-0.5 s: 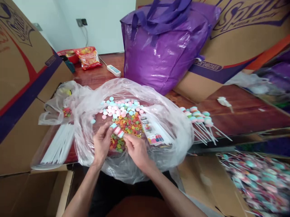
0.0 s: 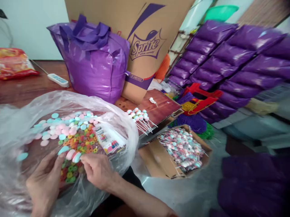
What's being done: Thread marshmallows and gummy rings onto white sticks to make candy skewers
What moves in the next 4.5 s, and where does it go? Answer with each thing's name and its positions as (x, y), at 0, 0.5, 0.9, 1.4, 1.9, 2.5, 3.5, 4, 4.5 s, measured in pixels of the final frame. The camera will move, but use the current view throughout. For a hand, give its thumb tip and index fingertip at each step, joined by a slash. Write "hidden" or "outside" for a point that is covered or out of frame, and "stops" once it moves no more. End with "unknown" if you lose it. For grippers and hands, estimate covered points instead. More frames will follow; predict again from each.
candy skewer on white stick: (71, 155) (138, 115) hidden hidden hidden hidden hidden hidden hidden
white skewer stick: hidden hidden hidden hidden hidden (83, 145) (70, 162) (65, 165) (62, 167)
blue marshmallow: (22, 157) (22, 157) (27, 157) (33, 157) (40, 157) hidden (51, 157) (42, 162) (48, 162)
left hand: (64, 152)/(60, 148) (42, 155)/(44, 151) (26, 156)/(33, 147) (33, 143)/(29, 140) (52, 152)/(53, 147) (29, 157)/(35, 153) (50, 159)/(54, 151) (44, 165)/(46, 157) (52, 164)/(52, 155)
right hand: (84, 163)/(78, 164) (144, 118)/(142, 119) (114, 135)/(112, 135) (117, 131)/(117, 133) (116, 132)/(116, 134) (94, 147)/(92, 150) (80, 162)/(76, 166) (75, 165)/(73, 174) (70, 168)/(59, 172)

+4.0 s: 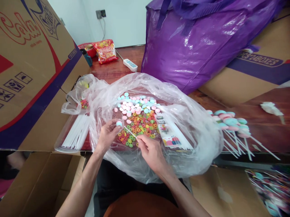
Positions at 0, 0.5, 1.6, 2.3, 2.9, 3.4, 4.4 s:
white skewer stick: (132, 134) (131, 134) (140, 135) (141, 135) (136, 136) (135, 137) (141, 132)
blue marshmallow: (119, 124) (122, 126) (139, 133) (139, 133) (135, 133) (132, 135) (141, 132)
green gummy ring: hidden hidden hidden hidden (128, 128) (127, 131) (139, 128)
left hand: (121, 126)/(121, 122) (125, 128)/(123, 122) (128, 129)/(132, 129) (126, 128)/(130, 127) (130, 130)/(127, 128) (128, 129)/(125, 128) (128, 123)/(132, 121)
right hand: (140, 138)/(136, 143) (136, 138)/(128, 137) (144, 137)/(142, 142) (144, 138)/(140, 141) (141, 139)/(135, 140) (139, 139)/(135, 144) (144, 135)/(142, 140)

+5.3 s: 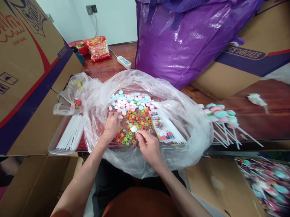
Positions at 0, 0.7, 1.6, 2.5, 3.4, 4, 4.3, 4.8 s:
blue marshmallow: (134, 129) (130, 131) (130, 130) (141, 131) (135, 133) (133, 134) (138, 129) (135, 129)
green gummy ring: (131, 126) (127, 129) (129, 128) (139, 128) (132, 130) (132, 131) (136, 126) (133, 127)
pink marshmallow: (120, 117) (122, 123) (128, 126) (136, 126) (130, 128) (131, 129) (134, 123) (131, 125)
orange gummy ring: hidden hidden hidden (128, 125) (126, 125) (130, 127) (133, 120) (130, 122)
left hand: (120, 118)/(122, 116) (124, 125)/(122, 120) (126, 128)/(128, 124) (127, 126)/(130, 125) (128, 126)/(126, 123) (130, 126)/(127, 124) (124, 115)/(128, 114) (116, 111)/(117, 111)
right hand: (139, 133)/(134, 134) (135, 135)/(133, 140) (134, 131)/(132, 137) (144, 133)/(142, 137) (139, 135)/(137, 139) (135, 135)/(134, 141) (141, 131)/(139, 137) (139, 133)/(136, 137)

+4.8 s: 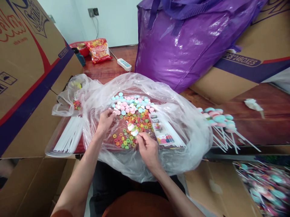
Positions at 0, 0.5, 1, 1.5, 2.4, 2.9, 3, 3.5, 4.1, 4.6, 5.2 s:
white skewer stick: (134, 131) (133, 131) (129, 132) (129, 133) (128, 133) (130, 133) (130, 133) (136, 131) (215, 117) hidden hidden
blue marshmallow: (135, 132) (134, 132) (131, 133) (131, 135) (130, 135) (131, 134) (132, 134) (140, 134) hidden hidden hidden
green gummy ring: (133, 130) (132, 130) (129, 131) (128, 132) (128, 133) (130, 133) (130, 133) (137, 132) hidden hidden hidden
pink marshmallow: (131, 127) (130, 127) (126, 128) (126, 130) (125, 130) (128, 131) (129, 131) (135, 130) hidden hidden hidden
orange gummy ring: (130, 125) (129, 124) (124, 127) (123, 127) (123, 127) (127, 128) (128, 129) (132, 127) hidden hidden hidden
pink marshmallow: (118, 113) (119, 113) (118, 120) (118, 122) (120, 124) (126, 127) (127, 127) (130, 125) hidden hidden hidden
left hand: (116, 113)/(117, 113) (119, 114)/(120, 110) (121, 122)/(119, 119) (121, 125)/(119, 118) (120, 125)/(121, 121) (124, 129)/(126, 125) (125, 130)/(128, 126) (127, 125)/(126, 121) (110, 109)/(110, 108) (110, 113)/(111, 110) (114, 113)/(115, 111)
right hand: (139, 136)/(136, 140) (138, 136)/(135, 139) (136, 137)/(132, 139) (135, 137)/(132, 141) (134, 138)/(133, 144) (136, 137)/(134, 143) (136, 137)/(134, 143) (147, 138)/(142, 141) (220, 124)/(216, 122) (173, 130)/(171, 129) (178, 130)/(173, 130)

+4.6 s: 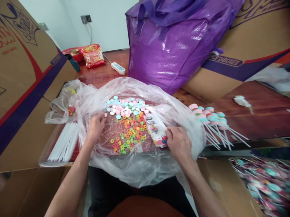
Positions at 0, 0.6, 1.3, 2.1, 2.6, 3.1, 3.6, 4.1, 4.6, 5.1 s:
white skewer stick: hidden (167, 127) (150, 129) (134, 133) (127, 138) (122, 138) (123, 134) (135, 135) (133, 137) (126, 143)
pale pink marshmallow: hidden hidden hidden (111, 113) (119, 126) (115, 127) (124, 135) (135, 134) (133, 136) (126, 143)
left hand: (105, 117)/(107, 115) (109, 117)/(110, 115) (106, 116)/(109, 115) (113, 115)/(114, 111) (120, 128)/(120, 122) (115, 130)/(115, 126) (123, 137)/(125, 131) (119, 135)/(123, 134) (121, 142)/(127, 138) (118, 136)/(116, 133)
right hand: (168, 131)/(166, 130) (172, 131)/(168, 131) (161, 136)/(158, 138) (144, 139)/(140, 140) (133, 143)/(126, 139) (127, 143)/(120, 139) (127, 141)/(121, 141) (139, 141)/(135, 141) (139, 142)/(134, 144) (134, 149)/(127, 150)

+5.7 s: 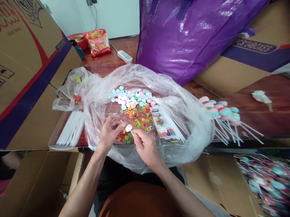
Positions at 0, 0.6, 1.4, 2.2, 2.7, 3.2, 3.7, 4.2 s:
white skewer stick: (130, 128) (143, 125) (139, 127) stops
pale pink marshmallow: (129, 128) (143, 125) (140, 127) stops
yellow-green gummy ring: (124, 124) hidden hidden (100, 114) (78, 98) hidden hidden hidden
left hand: (127, 124)/(121, 118) (128, 126)/(131, 126) (123, 127)/(129, 126) (97, 114)/(96, 112) (80, 100)/(77, 96) (74, 88)/(73, 89) (118, 123)/(121, 122) (121, 127)/(127, 126)
right hand: (134, 133)/(130, 136) (145, 129)/(144, 133) (142, 131)/(140, 134) (142, 131)/(139, 133) (142, 132)/(139, 132) (142, 131)/(139, 131) (142, 131)/(138, 133) (143, 131)/(139, 134)

